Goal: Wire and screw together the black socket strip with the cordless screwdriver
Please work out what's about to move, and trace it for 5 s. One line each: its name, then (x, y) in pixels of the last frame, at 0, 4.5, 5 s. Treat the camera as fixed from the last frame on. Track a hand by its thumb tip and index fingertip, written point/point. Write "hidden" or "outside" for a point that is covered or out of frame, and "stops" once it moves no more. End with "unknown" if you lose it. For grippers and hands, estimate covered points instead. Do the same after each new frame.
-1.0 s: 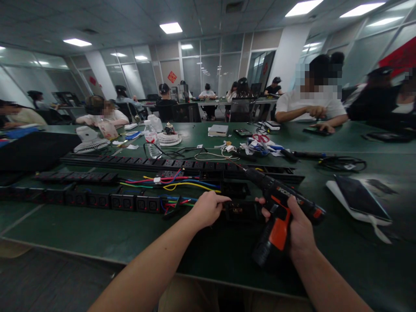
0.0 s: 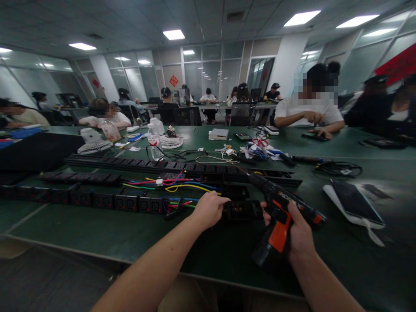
left hand: (220, 204)/(230, 204) (220, 206)/(226, 205) (220, 213)/(226, 212)
right hand: (286, 200)/(271, 198) (277, 200)/(265, 199) (279, 205)/(267, 203)

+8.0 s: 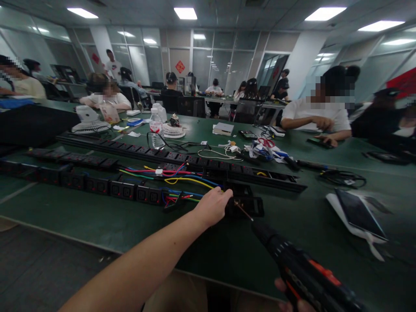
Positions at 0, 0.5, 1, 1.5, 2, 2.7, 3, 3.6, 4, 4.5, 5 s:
black and orange cordless screwdriver: hidden hidden (292, 264) (293, 259) (292, 264) (286, 276) (282, 276) (284, 274) (283, 275) (284, 275) (281, 273)
left hand: (221, 202)/(231, 199) (222, 202)/(231, 201) (221, 202)/(229, 202) (226, 205)/(230, 201) (237, 214)/(232, 201) stops

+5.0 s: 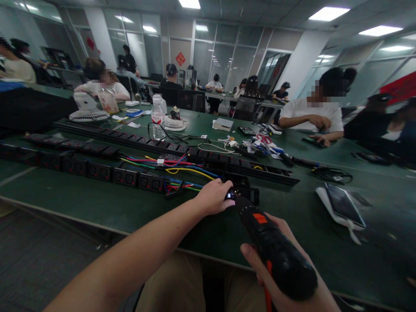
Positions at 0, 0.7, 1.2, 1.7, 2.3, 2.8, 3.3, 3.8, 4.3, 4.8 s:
black and orange cordless screwdriver: (274, 246) (267, 249) (267, 248) (265, 248) (265, 249) (266, 249) (273, 251) (270, 248) stops
right hand: (247, 240)/(258, 217) (246, 248)/(256, 220) (247, 245)/(255, 219) (247, 247)/(255, 219) (246, 249)/(255, 218) (247, 249)/(255, 217) stops

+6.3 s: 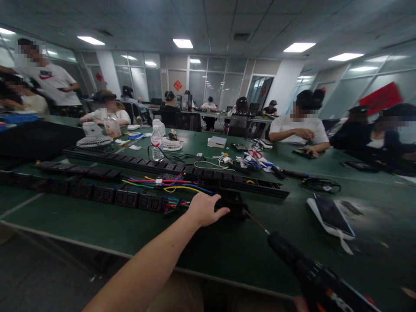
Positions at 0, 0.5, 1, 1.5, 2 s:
black and orange cordless screwdriver: hidden hidden (287, 260) (261, 242) (257, 240)
left hand: (228, 209)/(219, 200) (207, 226)/(210, 226) (200, 220)/(207, 220) (196, 210)/(200, 207) (199, 210)/(192, 206)

